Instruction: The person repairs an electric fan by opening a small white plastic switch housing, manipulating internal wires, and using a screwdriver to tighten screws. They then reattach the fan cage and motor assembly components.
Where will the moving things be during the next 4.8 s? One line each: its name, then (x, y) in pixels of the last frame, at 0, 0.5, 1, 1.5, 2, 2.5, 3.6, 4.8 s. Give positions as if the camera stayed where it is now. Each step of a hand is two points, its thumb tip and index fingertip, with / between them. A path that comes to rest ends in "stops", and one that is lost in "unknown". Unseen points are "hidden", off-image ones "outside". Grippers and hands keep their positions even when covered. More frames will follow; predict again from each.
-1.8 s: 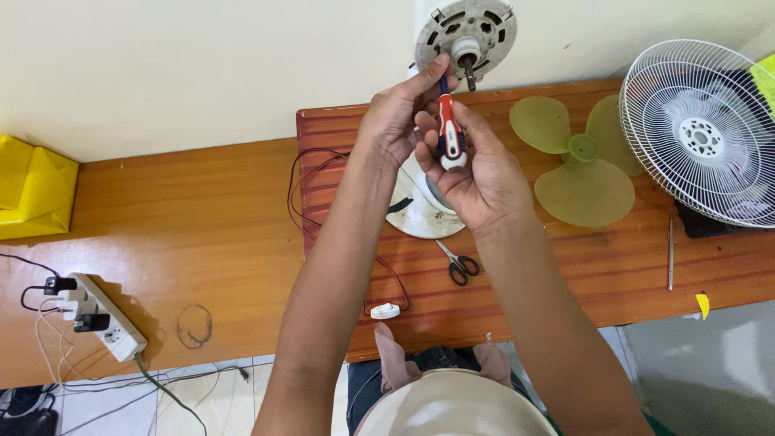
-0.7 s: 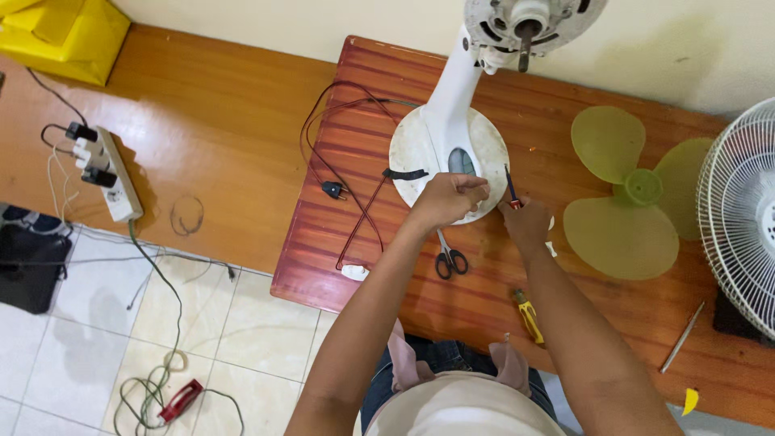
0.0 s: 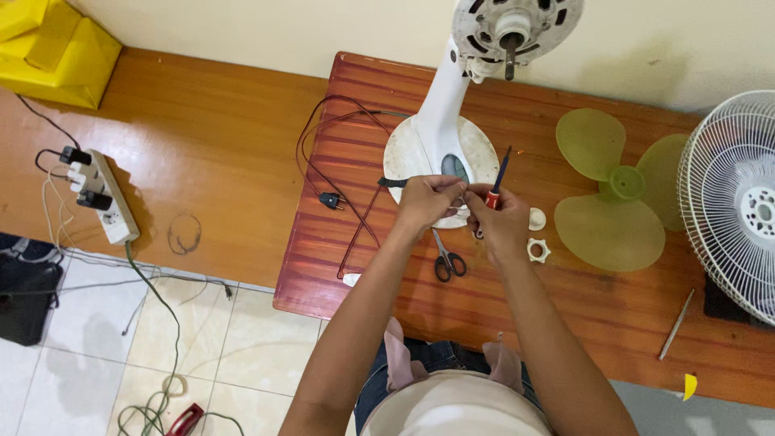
red, white and blue screwdriver: (493, 199) (461, 180) (489, 180) (521, 157) (536, 114) (542, 104) (564, 88) (563, 89)
small metal screw: hidden (433, 128) (456, 122) (521, 69) (531, 25) (530, 21) (540, 10) (535, 17)
left hand: (466, 185)/(467, 184) (427, 132)/(439, 130) (443, 117)/(460, 117) (509, 76)/(526, 80) (519, 40)/(540, 37) (518, 35)/(534, 32) (533, 46)/(551, 49) (537, 57)/(547, 49)
right hand: (469, 193)/(470, 191) (465, 197)/(469, 170) (492, 194)/(499, 169) (518, 163)/(523, 149) (533, 119)/(535, 107) (540, 106)/(541, 97) (545, 96)/(590, 71) (545, 102)/(572, 83)

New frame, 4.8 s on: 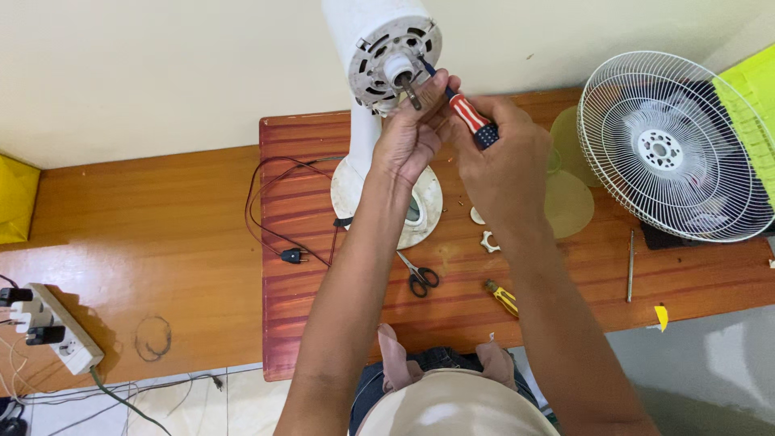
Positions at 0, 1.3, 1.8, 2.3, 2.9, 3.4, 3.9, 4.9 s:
red, white and blue screwdriver: (460, 104) (489, 177) (513, 163) (484, 159) (440, 165) (422, 159) (404, 145) (394, 131)
small metal screw: hidden hidden hidden (426, 117) (400, 120) (397, 101) (395, 90) (368, 91)
left hand: (437, 82)/(444, 73) (446, 217)/(445, 213) (457, 181)/(452, 180) (419, 126)/(423, 116) (391, 118)/(393, 109) (387, 106)/(394, 97) (382, 94)/(391, 90) (389, 89)/(403, 86)
right hand: (450, 118)/(465, 98) (488, 187)/(494, 182) (514, 170)/(514, 156) (491, 170)/(490, 149) (439, 176)/(442, 154) (421, 169)/(424, 157) (397, 148)/(411, 130) (385, 144)/(414, 123)

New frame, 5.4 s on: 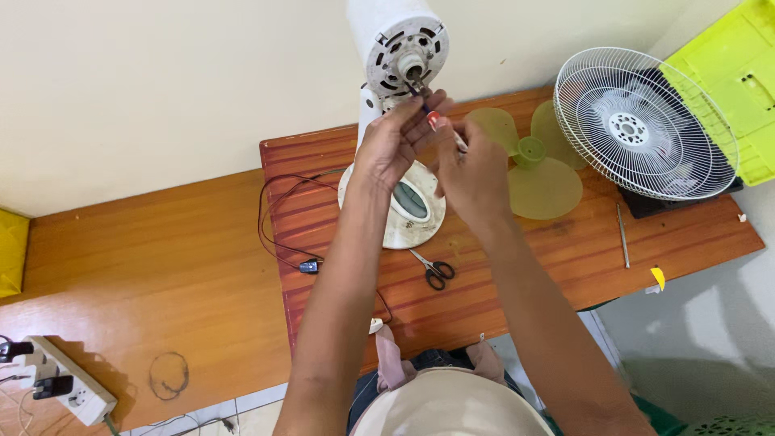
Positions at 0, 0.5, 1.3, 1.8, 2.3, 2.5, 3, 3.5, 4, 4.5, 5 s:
red, white and blue screwdriver: (435, 120) (439, 119) (438, 122) (432, 121) (436, 122) (430, 124) (469, 100) (459, 98) (453, 86) (448, 94) (441, 96)
left hand: (418, 99)/(428, 93) (420, 96)/(431, 97) (401, 84)/(398, 93) (405, 26)/(343, 28) (406, 29)/(336, 35) (406, 29)/(337, 37) (413, 51)/(340, 39) (421, 60)/(347, 32) (420, 59)/(346, 32) (415, 58)/(342, 32) (412, 58)/(341, 33)
right hand: (431, 130)/(446, 128) (435, 126)/(451, 124) (432, 135)/(441, 115) (440, 112)/(432, 115) (434, 120)/(428, 131) (428, 127)/(431, 121) (463, 107)/(467, 82) (448, 104)/(454, 80) (448, 99)/(444, 73) (439, 96)/(445, 84) (440, 103)/(441, 77)

